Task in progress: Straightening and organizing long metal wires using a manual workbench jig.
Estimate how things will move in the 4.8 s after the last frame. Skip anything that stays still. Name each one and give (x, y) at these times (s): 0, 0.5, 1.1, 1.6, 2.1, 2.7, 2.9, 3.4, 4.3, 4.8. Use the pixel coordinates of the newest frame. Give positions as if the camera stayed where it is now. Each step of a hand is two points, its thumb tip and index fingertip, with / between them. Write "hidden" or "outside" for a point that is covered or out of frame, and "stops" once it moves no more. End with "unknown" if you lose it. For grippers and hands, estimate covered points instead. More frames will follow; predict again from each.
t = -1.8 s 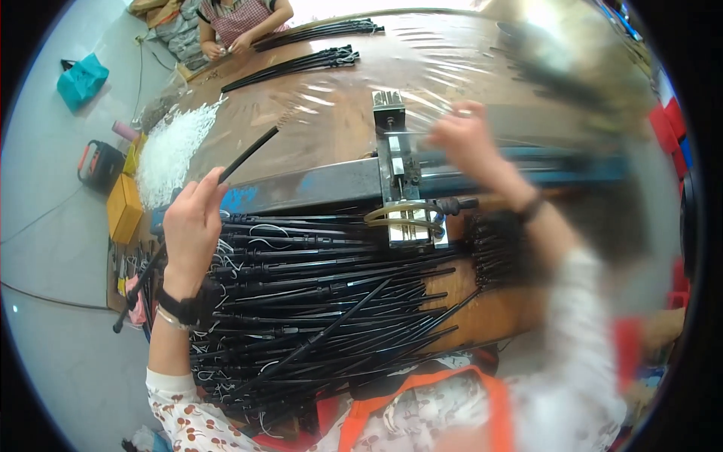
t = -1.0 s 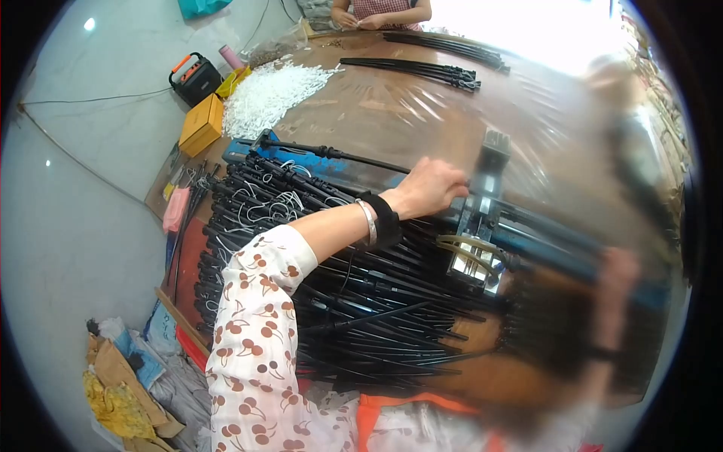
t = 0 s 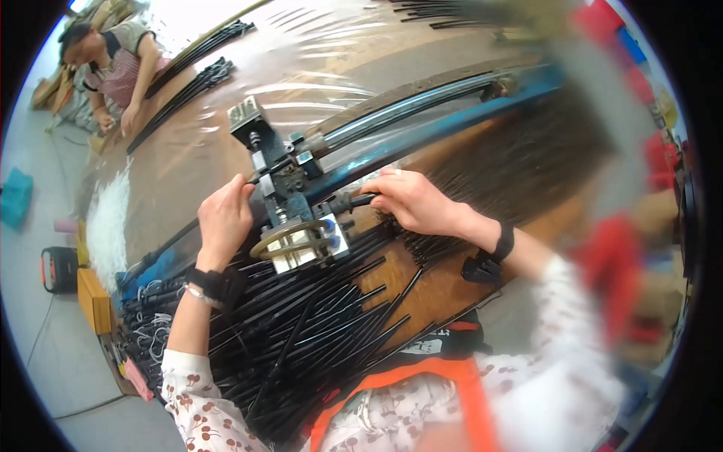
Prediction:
black umbrella shaft: (194, 224) (174, 187) hidden hidden hidden hidden hidden hidden hidden hidden
black umbrella shaft: hidden hidden (241, 358) (311, 345) (427, 309) (521, 153) (524, 127) (493, 132) (436, 142) (177, 200)
long coil spring: hidden hidden hidden (498, 223) (532, 187) (585, 128) (594, 139) (571, 121) (552, 150) (412, 81)
left hand: (248, 185)/(242, 191) (192, 188)/(191, 177) (316, 338)/(312, 316) (345, 331)/(369, 298) (432, 288)/(458, 256) (469, 148)/(487, 131) (487, 148)/(506, 131) (466, 145)/(479, 127) (399, 158)/(420, 133) (180, 196)/(180, 177)
right hand: (371, 201)/(363, 188) (414, 229)/(416, 222) (409, 281)/(422, 276) (429, 273)/(423, 259) (469, 256)/(475, 242) (547, 143)/(549, 112) (550, 155)/(563, 116) (536, 115)/(544, 96) (511, 156)/(512, 135) (462, 133)/(460, 113)

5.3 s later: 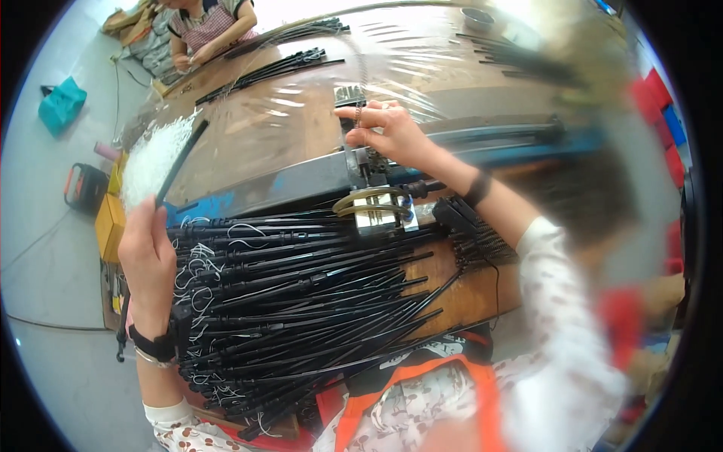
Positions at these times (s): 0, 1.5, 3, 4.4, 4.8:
black umbrella shaft: (149, 220) (251, 176) (270, 134) stops
black umbrella shaft: hidden hidden (327, 245) (472, 220) (510, 166)
long coil spring: hidden hidden hidden (584, 207) (600, 195)
left hand: (157, 209)/(153, 193) (337, 154)/(328, 159) (351, 245)/(351, 246) (491, 231)/(494, 220) (522, 180)/(533, 172)
right hand: (347, 137)/(341, 126) (528, 127)/(525, 123) (457, 227)/(465, 219) (530, 231)/(535, 206) (560, 183)/(570, 152)

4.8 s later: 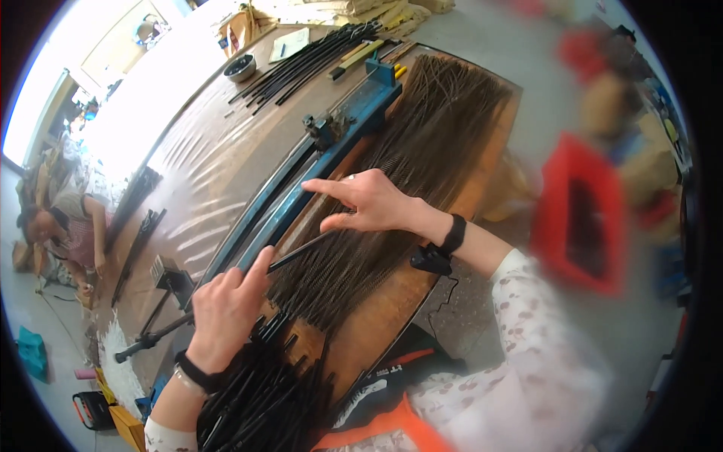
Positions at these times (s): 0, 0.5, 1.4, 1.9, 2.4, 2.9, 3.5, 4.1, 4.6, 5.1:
black umbrella shaft: (220, 299) (231, 270) (209, 271) (197, 306) (229, 320) (227, 299) (241, 305) (241, 303) (192, 315) (170, 369)
long coil spring: (401, 169) (401, 153) (363, 138) (350, 213) (419, 206) (405, 189) (418, 192) (426, 194) (325, 217) (254, 314)
left hand: (255, 285)/(259, 266) (269, 251)/(271, 235) (234, 257)/(239, 238) (225, 296)/(228, 279) (276, 330)/(290, 309) (269, 300)/(276, 279) (276, 304)/(279, 285) (277, 302)/(280, 281) (206, 309)/(205, 282) (188, 365)/(185, 347)
right hand: (329, 216)/(314, 172) (392, 127)/(398, 116) (381, 125)/(379, 121) (329, 221)/(327, 216) (408, 82)/(409, 79) (408, 72)/(404, 65) (411, 68)/(411, 57) (415, 63)/(419, 43) (334, 225)/(330, 221) (230, 333)/(207, 322)

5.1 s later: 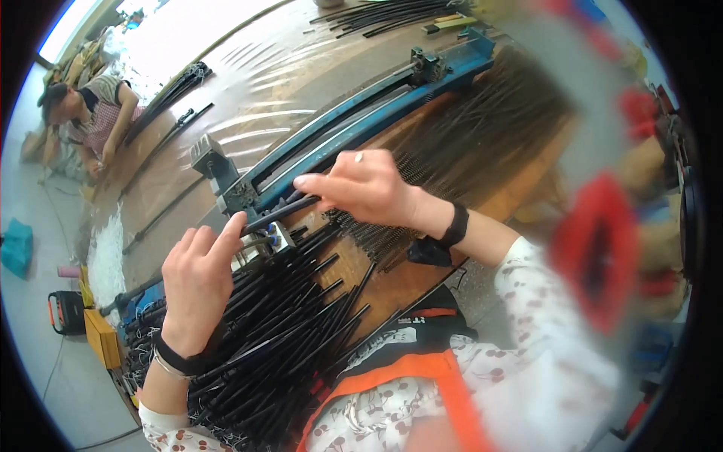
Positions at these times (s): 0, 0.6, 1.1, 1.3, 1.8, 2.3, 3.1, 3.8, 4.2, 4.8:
black umbrella shaft: (203, 245) (78, 282) (121, 336) (126, 327) (162, 241) (166, 255) (173, 253) (169, 231) (167, 217) (167, 217)
black umbrella shaft: hidden hidden hidden hidden hidden hidden hidden hidden (239, 301) (279, 292)
long coil spring: (361, 186) (132, 111) (103, 196) (122, 216) hidden hidden hidden hidden hidden hidden
left hand: (230, 244)/(240, 215) (73, 282)/(65, 272) (107, 334)/(100, 325) (110, 318)/(103, 308) (193, 212)/(190, 209) (193, 219)/(191, 227) (201, 211)/(196, 218) (182, 254)/(184, 250) (270, 293)/(271, 287) (301, 289)/(310, 261)
right hand: (316, 206)/(297, 180) (251, 163)/(249, 157) (179, 215)/(179, 212) (189, 222)/(188, 219) (388, 74)/(382, 70) (374, 80)/(370, 77) (297, 202)/(284, 194) (388, 267)/(372, 262) (363, 237)/(363, 233) (380, 233)/(363, 228)

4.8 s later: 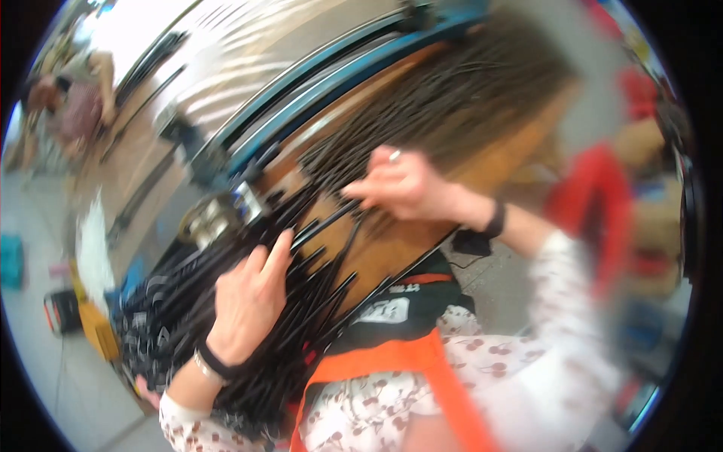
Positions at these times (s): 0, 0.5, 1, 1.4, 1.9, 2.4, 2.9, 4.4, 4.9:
black umbrella shaft: (254, 271) (234, 287) (231, 259) (240, 271) (259, 255) (256, 116) (193, 152) (122, 305) (139, 235)
long coil spring: (441, 130) (395, 134) hidden hidden hidden (508, 56) (458, 68) (151, 167) hidden
left hand: (279, 265)/(287, 232) (299, 245)/(294, 226) (320, 242)/(318, 222) (316, 250)/(310, 232) (331, 218)/(344, 187) (345, 71)/(357, 54) (266, 92)/(289, 63) (107, 290)/(100, 282) (149, 197)/(150, 204)
right hand: (369, 196)/(349, 190) (440, 111)/(422, 83) (435, 132)/(404, 107) (418, 146)/(389, 126) (406, 136)/(389, 98) (446, 47)/(447, 14) (405, 68)/(400, 41) (254, 77)/(252, 78) (361, 21)/(366, 19)

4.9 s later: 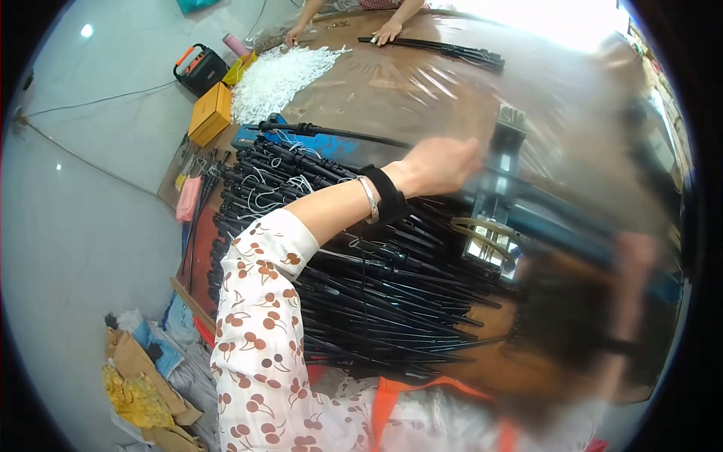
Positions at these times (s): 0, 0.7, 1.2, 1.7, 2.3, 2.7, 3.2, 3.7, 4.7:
black umbrella shaft: (373, 138) (385, 143) (366, 147) (387, 123) (403, 91) stops
black umbrella shaft: hidden hidden hidden hidden hidden (428, 255) (387, 251) (449, 286) (600, 233)
left hand: (478, 165)/(464, 164) (487, 173)/(472, 170) (479, 168)/(468, 166) (465, 156)/(467, 154) (460, 287)/(465, 284) (459, 282)/(461, 277) (434, 286)/(453, 271) (495, 318)/(526, 304) (595, 245)/(613, 245)
right hand: (625, 237)/(626, 238) (620, 246)/(620, 235) (555, 261)/(561, 244) (525, 302)/(539, 295) (523, 313)/(525, 309) (511, 309)/(518, 299) (528, 315)/(531, 314) (563, 332)/(557, 319) (614, 296)/(634, 276)

